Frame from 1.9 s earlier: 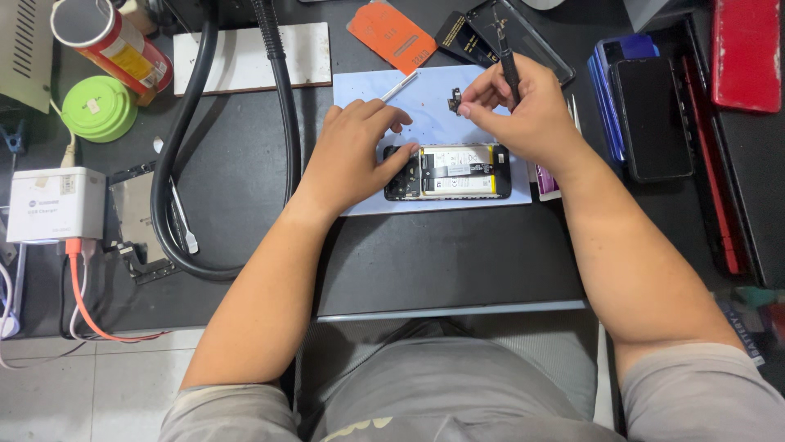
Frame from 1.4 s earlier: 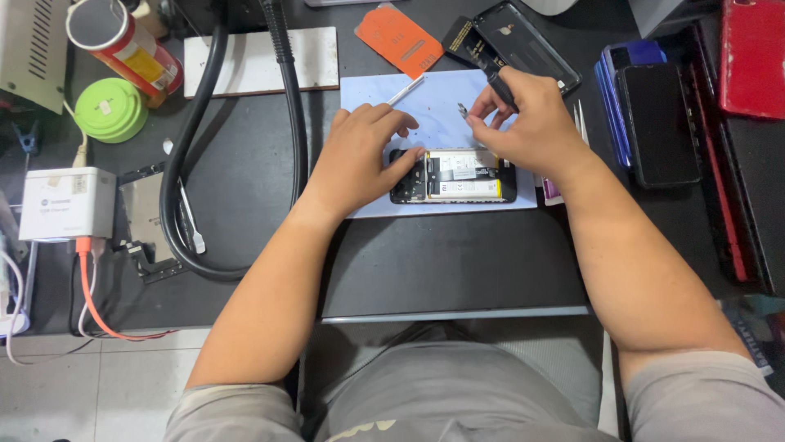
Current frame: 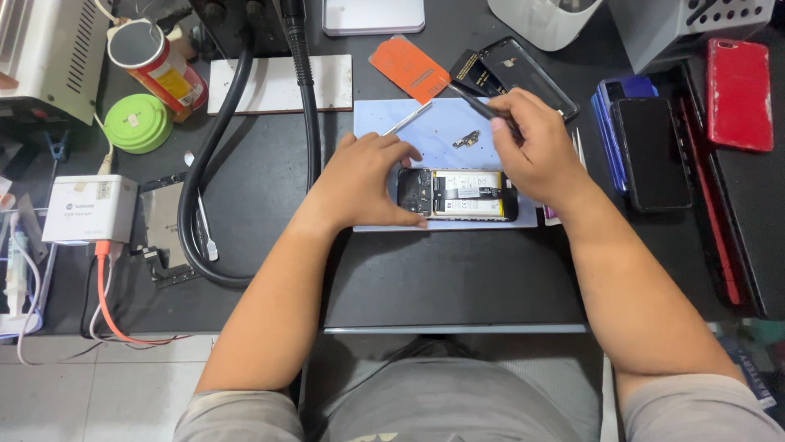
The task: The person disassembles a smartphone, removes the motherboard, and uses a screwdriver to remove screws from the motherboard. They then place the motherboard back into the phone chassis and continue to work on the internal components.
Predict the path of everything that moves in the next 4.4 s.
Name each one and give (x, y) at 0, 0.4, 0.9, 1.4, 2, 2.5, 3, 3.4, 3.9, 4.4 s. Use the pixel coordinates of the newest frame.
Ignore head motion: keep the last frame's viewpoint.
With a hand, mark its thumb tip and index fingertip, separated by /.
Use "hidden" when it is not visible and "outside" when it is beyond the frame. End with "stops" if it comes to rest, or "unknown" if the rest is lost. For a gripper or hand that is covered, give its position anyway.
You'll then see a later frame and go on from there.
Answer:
black precision screwdriver with red cap: (481, 107) (505, 100) (486, 113) (489, 117) (490, 114) (493, 117) stops
left hand: (419, 224)/(414, 164) (424, 210)/(414, 163) (437, 158)/(435, 150) (441, 159)/(438, 152) (440, 157)/(435, 152) (439, 157)/(436, 152) (427, 145)/(420, 153) (441, 160)/(432, 156) stops
right hand: (495, 123)/(491, 112) (511, 96)/(507, 93) (495, 111)/(525, 77) (496, 115)/(528, 81) (480, 136)/(529, 81) (479, 136)/(529, 87) (487, 133)/(540, 86) (491, 129)/(547, 87) (488, 130)/(541, 86) (486, 130)/(542, 91)

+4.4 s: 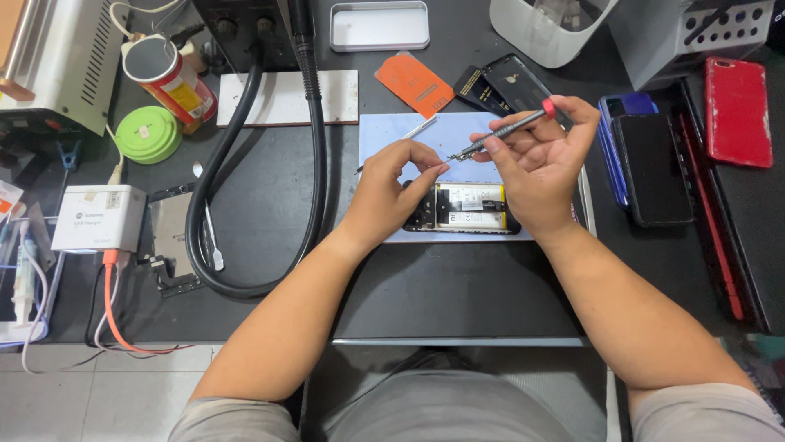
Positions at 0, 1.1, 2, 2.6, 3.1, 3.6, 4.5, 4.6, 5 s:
black precision screwdriver with red cap: (503, 131) (481, 150) (447, 163) (452, 154) (447, 158) (445, 161) (476, 142) stops
left hand: (442, 167)/(433, 165) (439, 210)/(427, 172) (427, 219)/(421, 194) (426, 218)/(420, 192) (426, 218)/(421, 191) (426, 218)/(420, 193) (435, 178)/(427, 173) stops
right hand: (491, 143)/(546, 106) (470, 159)/(510, 122) (454, 168)/(463, 143) (445, 168)/(464, 132) (448, 174)/(462, 141) (442, 181)/(456, 142) (463, 163)/(506, 116) (467, 159)/(511, 113) (468, 159)/(516, 113)

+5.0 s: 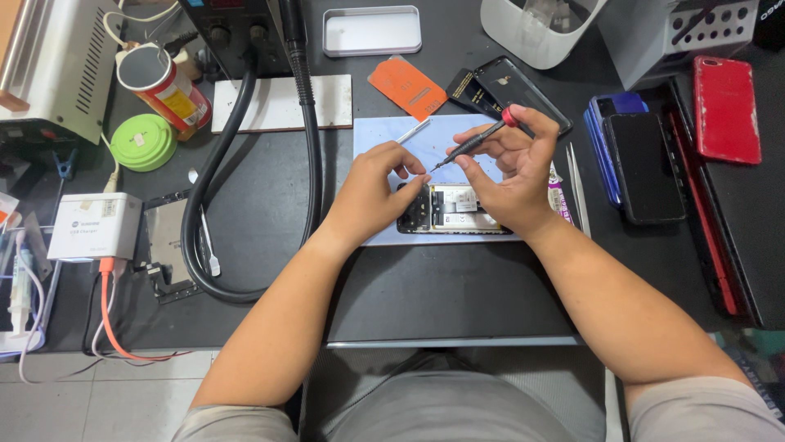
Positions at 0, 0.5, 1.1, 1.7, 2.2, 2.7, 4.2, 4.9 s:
black precision screwdriver with red cap: (471, 142) (463, 150) (465, 152) (457, 165) (455, 162) (463, 156) (432, 178) (439, 175)
left hand: (424, 181)/(416, 175) (431, 187)/(415, 181) (429, 186)/(415, 180) (426, 187)/(414, 179) (426, 189)/(413, 183) (430, 210)/(412, 165) (415, 229)/(411, 198) (416, 230)/(412, 198)
right hand: (460, 161)/(505, 114) (451, 171)/(491, 123) (447, 172)/(492, 128) (441, 181)/(479, 150) (441, 178)/(480, 144) (448, 171)/(490, 135) (441, 185)/(444, 159) (434, 189)/(447, 155)

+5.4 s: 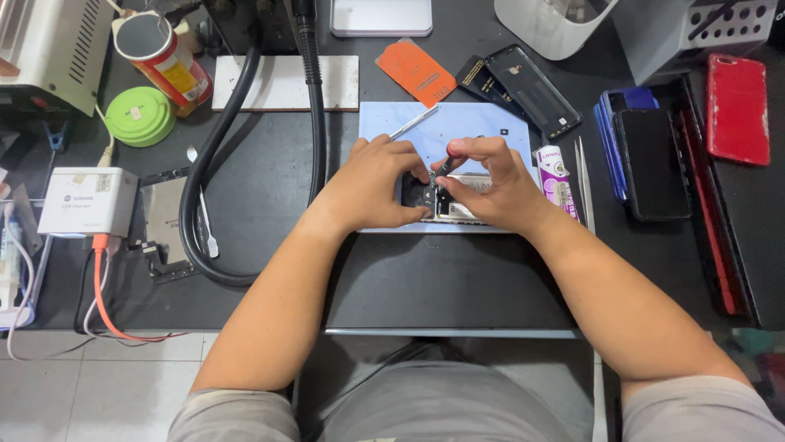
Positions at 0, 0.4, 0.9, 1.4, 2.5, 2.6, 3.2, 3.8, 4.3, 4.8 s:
black precision screwdriver with red cap: (448, 166) (475, 140) (478, 139) (479, 141) (473, 158) (475, 158) (480, 161) (480, 165) (527, 130) (524, 124)
left hand: (423, 220)/(418, 187) (445, 189)/(431, 168) (441, 177)/(432, 171) (440, 177)/(435, 168) (436, 177)/(432, 171) (437, 178)/(431, 171) (442, 178)/(433, 172) (439, 177)/(429, 169) (427, 161)/(423, 159) (445, 171)/(437, 162)
right hand: (441, 181)/(455, 148) (464, 156)/(506, 106) (463, 156)/(508, 106) (462, 158)/(507, 117) (455, 169)/(497, 145) (457, 169)/(498, 146) (461, 173)/(509, 150) (461, 177)/(511, 155) (503, 142)/(566, 112) (505, 136)/(571, 100)

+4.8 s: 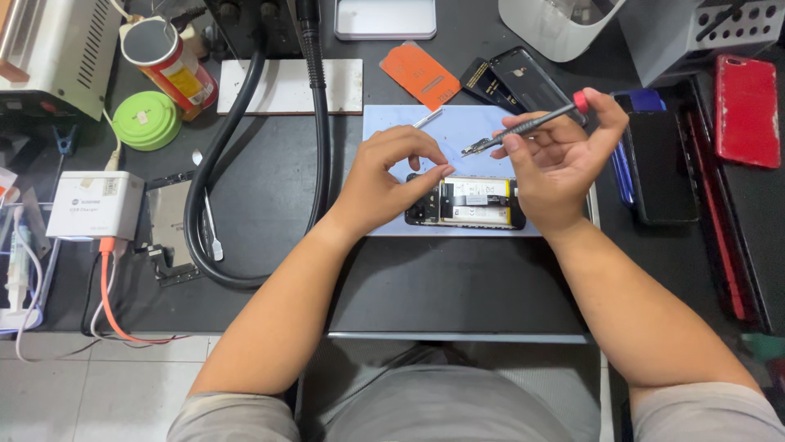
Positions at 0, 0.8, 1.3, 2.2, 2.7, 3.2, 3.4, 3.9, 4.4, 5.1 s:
black precision screwdriver with red cap: (529, 125) (505, 145) (483, 173) (502, 145) (501, 144) (498, 147) (501, 142) (493, 151) (485, 146) (447, 163)
left hand: (448, 173)/(440, 165) (453, 178)/(448, 166) (446, 181)/(442, 176) (449, 176)/(436, 169) (447, 174)/(433, 167) (446, 170)/(433, 163) (445, 170)/(432, 163) (443, 171)/(431, 164) (428, 243)/(415, 175) (426, 226)/(414, 187)
right hand: (509, 138)/(577, 101) (482, 158)/(542, 122) (464, 180)/(509, 167) (484, 158)/(541, 126) (484, 158)/(540, 123) (480, 160)/(536, 134) (484, 152)/(542, 119) (475, 162)/(530, 138) (471, 157)/(520, 122) (435, 177)/(466, 145)

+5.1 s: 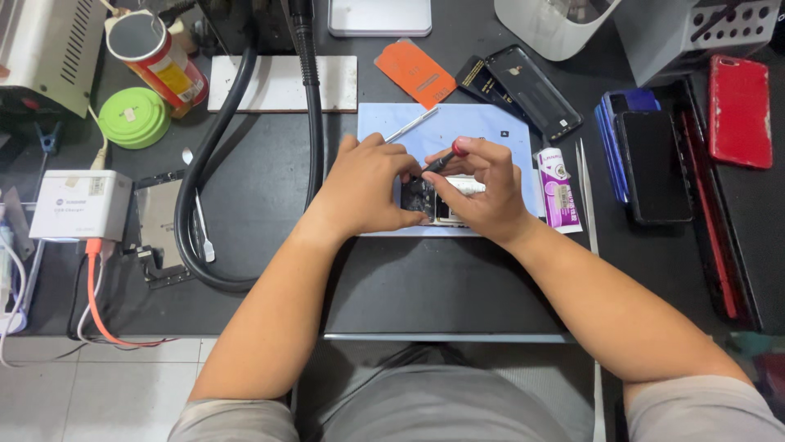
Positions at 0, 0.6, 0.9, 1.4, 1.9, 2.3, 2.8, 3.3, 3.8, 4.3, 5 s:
black precision screwdriver with red cap: (443, 161) (458, 163) (448, 171) (431, 182) (428, 184) (431, 183) (430, 189) (420, 189) (440, 179) (431, 183) (486, 137)
left hand: (420, 225)/(408, 185) (418, 229)/(411, 183) (416, 230)/(412, 187) (417, 231)/(412, 184) (417, 226)/(409, 188) (417, 228)/(411, 187) (418, 227)/(411, 185) (416, 227)/(410, 184) (419, 228)/(415, 182) (419, 229)/(411, 185) (441, 173)/(436, 170)
right hand: (430, 175)/(462, 143) (443, 177)/(478, 145) (435, 184)/(467, 150) (438, 193)/(445, 165) (437, 190)/(442, 170) (430, 194)/(442, 166) (430, 202)/(437, 172) (424, 205)/(425, 167) (436, 196)/(451, 156) (429, 201)/(439, 163) (462, 160)/(521, 113)

